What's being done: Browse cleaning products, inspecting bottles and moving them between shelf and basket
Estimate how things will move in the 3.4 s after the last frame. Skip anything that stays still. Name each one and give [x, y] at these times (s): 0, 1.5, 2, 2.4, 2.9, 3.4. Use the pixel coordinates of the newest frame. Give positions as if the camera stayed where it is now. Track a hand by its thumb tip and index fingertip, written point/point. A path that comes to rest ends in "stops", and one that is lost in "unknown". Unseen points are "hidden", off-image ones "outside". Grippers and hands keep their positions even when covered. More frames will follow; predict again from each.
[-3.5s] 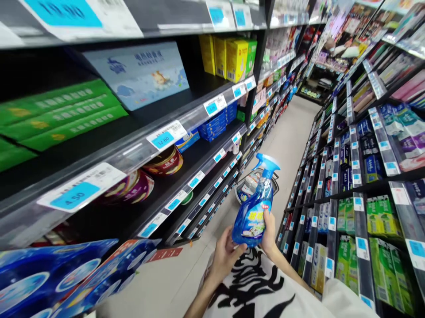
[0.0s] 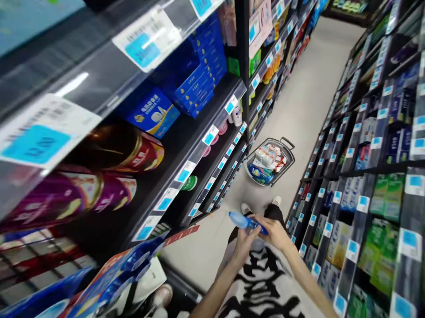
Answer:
blue spray bottle: [248, 223] hidden hidden [203, 182] stops
right hand: [259, 233]/[251, 219] [261, 234]/[258, 239] [259, 233]/[256, 237] [260, 216]/[258, 217] [262, 176]/[264, 169] [263, 179]/[263, 175]

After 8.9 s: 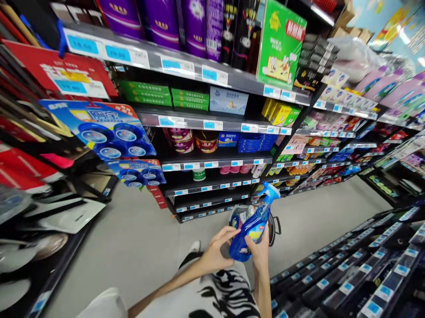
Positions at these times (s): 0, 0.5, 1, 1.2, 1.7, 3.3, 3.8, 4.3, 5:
blue spray bottle: [252, 228] [247, 241] [251, 237] [236, 234] [223, 234] hidden [210, 191] stops
left hand: [228, 258]/[241, 232] [237, 292]/[250, 291] [227, 268]/[243, 238] [231, 253]/[230, 237] [223, 245]/[217, 240] unknown
right hand: [246, 235]/[261, 218] [260, 235]/[235, 227] [249, 240]/[247, 231] [221, 244]/[235, 234] [211, 253]/[217, 242] [179, 266]/[175, 266] [181, 266]/[178, 264] [201, 246]/[199, 245] [236, 231]/[235, 230]

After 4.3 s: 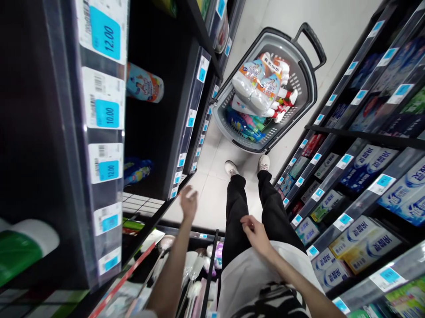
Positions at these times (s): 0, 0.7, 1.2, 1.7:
left hand: [198, 188]/[194, 185] [245, 216]/[236, 202] [237, 208]/[230, 201] [238, 210]/[232, 202]
right hand: [245, 225]/[241, 222] [256, 134]/[253, 135] [253, 123]/[249, 124] [249, 123]/[249, 120]

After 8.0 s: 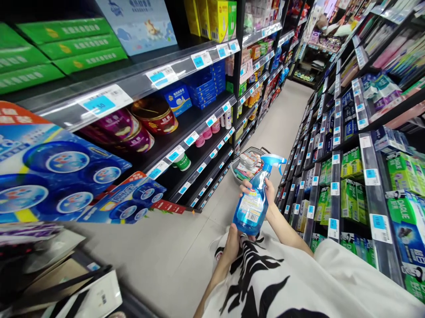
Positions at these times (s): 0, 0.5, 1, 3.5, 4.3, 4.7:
blue spray bottle: [254, 201] [245, 201] [245, 185] [203, 171] stops
left hand: [231, 222]/[250, 227] [251, 213]/[252, 225] [255, 184]/[249, 180] [215, 176]/[213, 177] [250, 164]/[248, 165] [250, 160]/[247, 162]
right hand: [263, 176]/[246, 174] [248, 197]/[242, 192] [256, 182]/[257, 181] [257, 191]/[256, 198] [259, 188]/[256, 195] [258, 190]/[255, 195]

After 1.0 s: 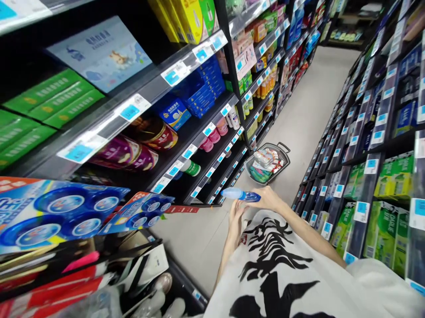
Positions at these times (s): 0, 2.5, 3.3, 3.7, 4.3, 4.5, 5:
blue spray bottle: [244, 196] [215, 173] stops
orange and blue Mr Muscle twin pack: [267, 160] [267, 160] [263, 159] [262, 159] [263, 159] [266, 162] [287, 182]
left hand: [244, 205]/[242, 197] [227, 177]/[225, 179] [264, 163]/[262, 163] [264, 158]/[262, 160] [265, 158]/[262, 158] [266, 163]/[263, 163] [277, 178]/[277, 173]
right hand: [246, 202]/[250, 198] [265, 197]/[264, 204] stops

